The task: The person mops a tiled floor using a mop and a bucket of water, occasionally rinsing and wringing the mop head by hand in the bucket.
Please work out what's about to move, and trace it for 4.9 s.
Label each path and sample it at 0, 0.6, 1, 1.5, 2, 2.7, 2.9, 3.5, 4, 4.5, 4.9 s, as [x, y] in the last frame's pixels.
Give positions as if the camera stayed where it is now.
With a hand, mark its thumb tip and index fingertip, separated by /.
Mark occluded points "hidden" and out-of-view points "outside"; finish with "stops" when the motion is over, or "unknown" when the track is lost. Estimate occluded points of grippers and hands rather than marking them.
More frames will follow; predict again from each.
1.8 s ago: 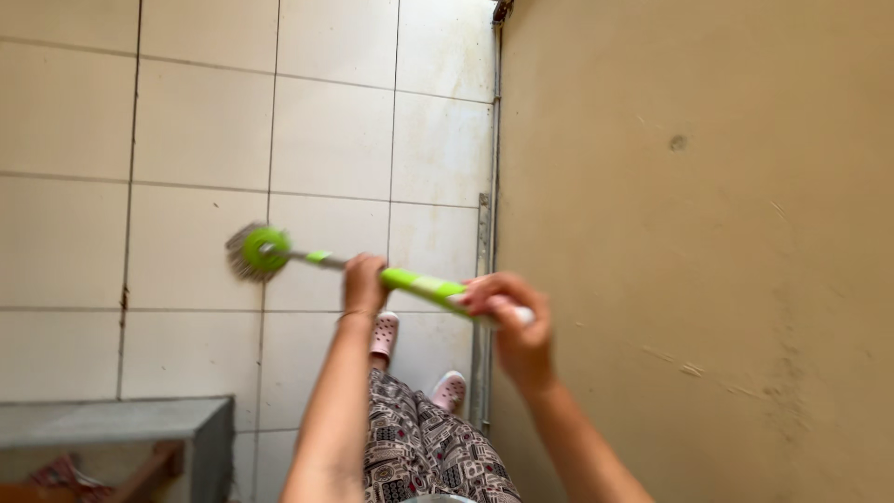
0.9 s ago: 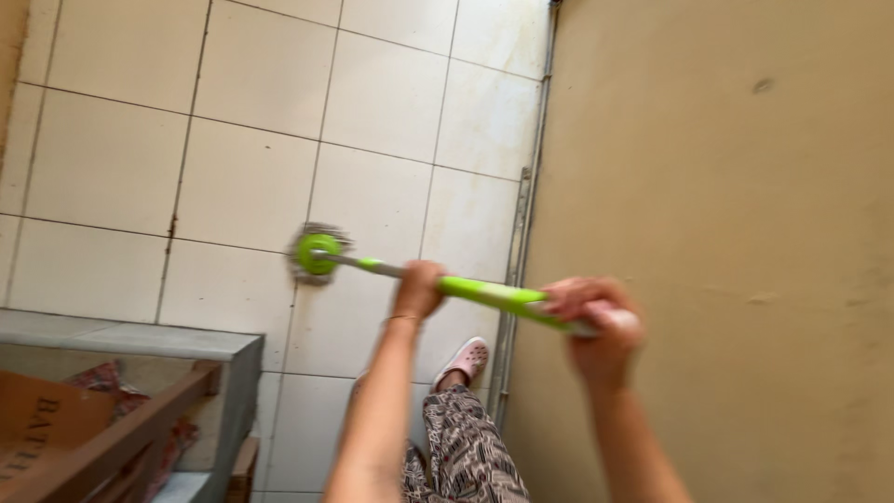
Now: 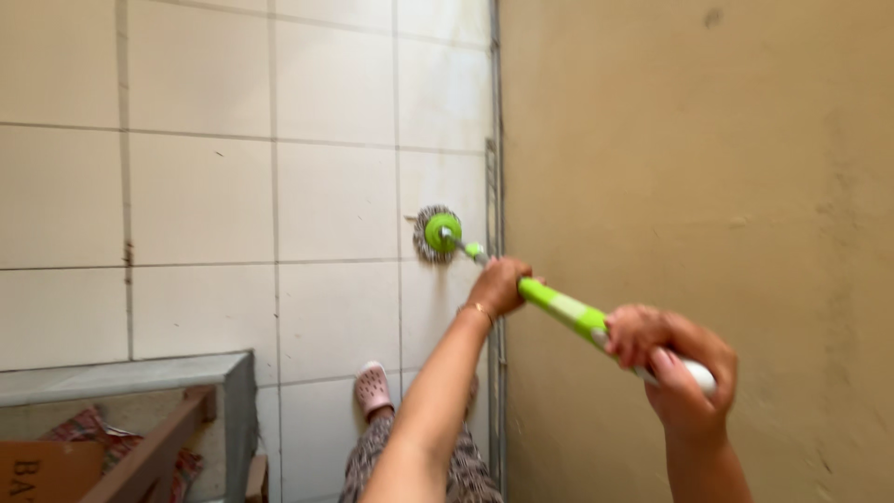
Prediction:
green-handled spin mop: [532, 289] [261, 315] [406, 313] [388, 361] [385, 370] [534, 399] [466, 428] [641, 405] [625, 328] [673, 393] [666, 344]
left hand: [543, 282]/[526, 287] [287, 297]/[273, 306] [434, 294]/[425, 299] [405, 334]/[399, 340] [393, 337]/[389, 336] [519, 359]/[508, 366] [451, 389]/[440, 397] [607, 389]/[601, 385] [573, 299]/[578, 294] [616, 371]/[609, 365] [620, 328]/[621, 310]
right hand: [668, 357]/[650, 361] [342, 364]/[332, 367] [495, 375]/[472, 382] [539, 424]/[523, 431] [506, 462]/[492, 467] [713, 501]/[698, 500] [611, 497]/[600, 499] outside [745, 463]/[737, 457] outside [790, 462]/[784, 466]

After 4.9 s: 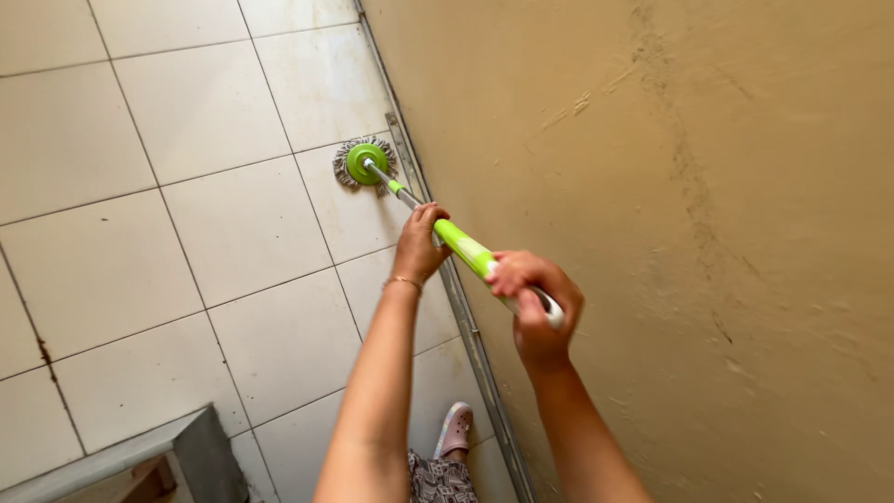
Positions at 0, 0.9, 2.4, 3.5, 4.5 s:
green-handled spin mop: [447, 231] [331, 308] [432, 348] [349, 465] outside
left hand: [452, 239]/[444, 221] [346, 294]/[340, 294] [450, 307]/[448, 317] [400, 394]/[394, 397] [315, 444]/[292, 452]
right hand: [521, 289]/[513, 295] [395, 308]/[380, 317] [504, 383]/[495, 393] outside outside

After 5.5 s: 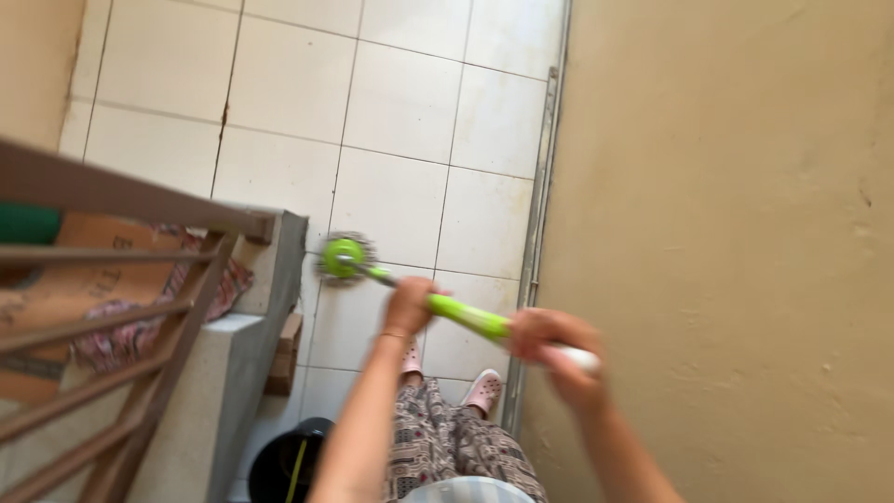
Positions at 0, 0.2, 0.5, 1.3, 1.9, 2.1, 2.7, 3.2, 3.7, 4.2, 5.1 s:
green-handled spin mop: [440, 305] [399, 306] [507, 317] [496, 366] [326, 383] [278, 376] [269, 359] [259, 325] [314, 353] [328, 308] [393, 353]
left hand: [450, 294]/[433, 299] [408, 302]/[395, 295] [498, 301]/[491, 297] [490, 341]/[488, 338] [363, 332]/[348, 350] [320, 328]/[316, 348] [325, 309]/[320, 325] [317, 272]/[306, 288] [355, 310]/[347, 328] [381, 268]/[362, 276] [421, 297]/[411, 305]
right hand: [544, 356]/[539, 359] [469, 347]/[463, 353] [618, 367]/[602, 370] [610, 457]/[601, 454] [359, 459]/[365, 460] [252, 419]/[256, 426] [237, 407]/[233, 409] [227, 453]/[217, 446] [297, 351]/[297, 355] [290, 402]/[288, 404] [379, 481]/[379, 484]

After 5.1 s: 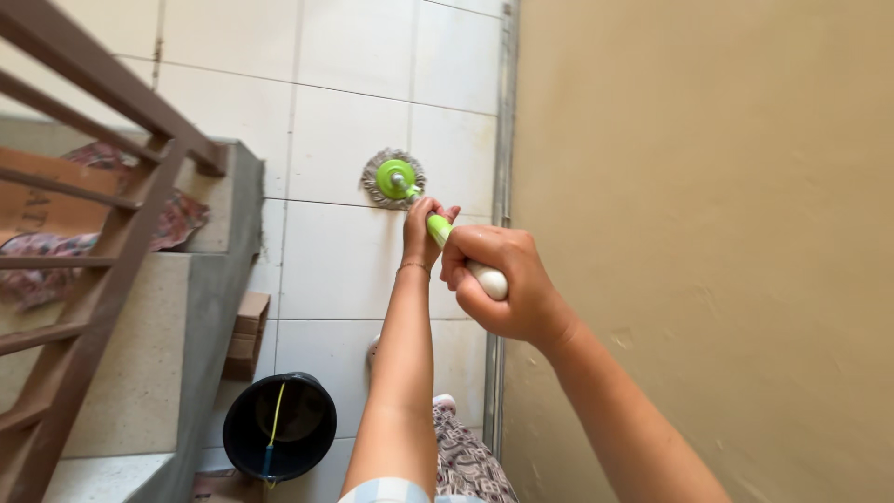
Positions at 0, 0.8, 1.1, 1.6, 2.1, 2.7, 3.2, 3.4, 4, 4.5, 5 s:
green-handled spin mop: [439, 228] [545, 237] [566, 183] [563, 216] [586, 223] [575, 228] [588, 268] [581, 258] [576, 292] [526, 329] [471, 338]
left hand: [449, 209]/[439, 219] [522, 220]/[513, 232] [554, 188]/[536, 193] [552, 231]/[541, 234] [576, 234]/[563, 236] [560, 233]/[550, 233] [565, 273]/[558, 273] [556, 254]/[549, 258] [560, 284]/[553, 286] [524, 294]/[510, 299] [472, 305]/[468, 316]
right hand: [462, 270]/[462, 273] [623, 302]/[621, 292] [678, 178]/[666, 184] [651, 184]/[638, 189] [720, 213]/[709, 214] [677, 260]/[670, 260] [704, 222]/[698, 227] [690, 245]/[679, 251] [664, 274]/[657, 280] [620, 418]/[614, 421] [557, 388]/[558, 391]

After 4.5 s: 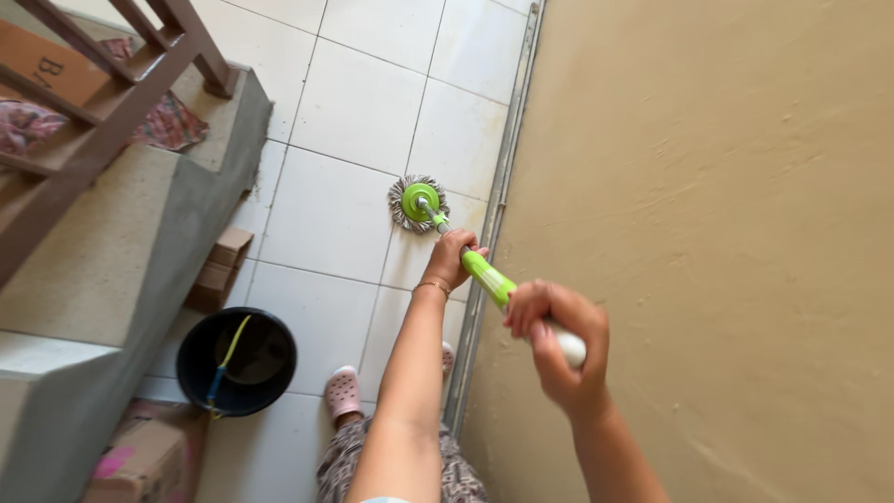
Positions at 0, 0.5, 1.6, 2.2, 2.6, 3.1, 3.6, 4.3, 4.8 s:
green-handled spin mop: [475, 264] [415, 255] [163, 160] [160, 133] [126, 89] [156, 72] [125, 113] [161, 154] [297, 235]
left hand: [485, 251]/[470, 253] [431, 247]/[423, 256] [248, 152]/[234, 167] [244, 142]/[238, 162] [211, 104]/[205, 126] [230, 101]/[225, 120] [203, 134]/[201, 153] [251, 146]/[237, 161] [354, 224]/[340, 237]
right hand: [538, 329]/[532, 334] [481, 271]/[480, 278] [85, 168]/[93, 177] [49, 28]/[45, 37] outside outside outside [56, 161]/[66, 170] [234, 260]/[231, 261]

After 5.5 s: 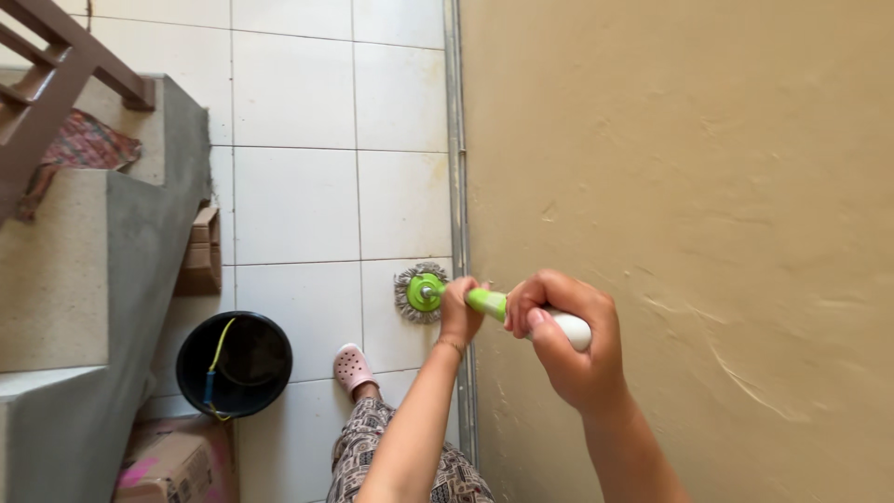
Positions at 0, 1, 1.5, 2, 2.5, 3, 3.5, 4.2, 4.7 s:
green-handled spin mop: [479, 299] [521, 294] [465, 326] [447, 306] [424, 273] [426, 270] [451, 324] [426, 223] [450, 338]
left hand: [490, 288]/[477, 299] [526, 296]/[510, 282] [504, 389]/[502, 372] [447, 343]/[460, 325] [407, 396]/[417, 349] [448, 354]/[456, 337] [486, 453]/[482, 418] [398, 343]/[409, 300] [490, 412]/[493, 400]
right hand: [538, 321]/[534, 324] [628, 362]/[618, 361] [530, 451]/[527, 447] [481, 439]/[490, 383] [450, 396]/[458, 346] [446, 381]/[464, 333] [492, 469]/[500, 412] [429, 331]/[451, 286] [515, 479]/[508, 409]

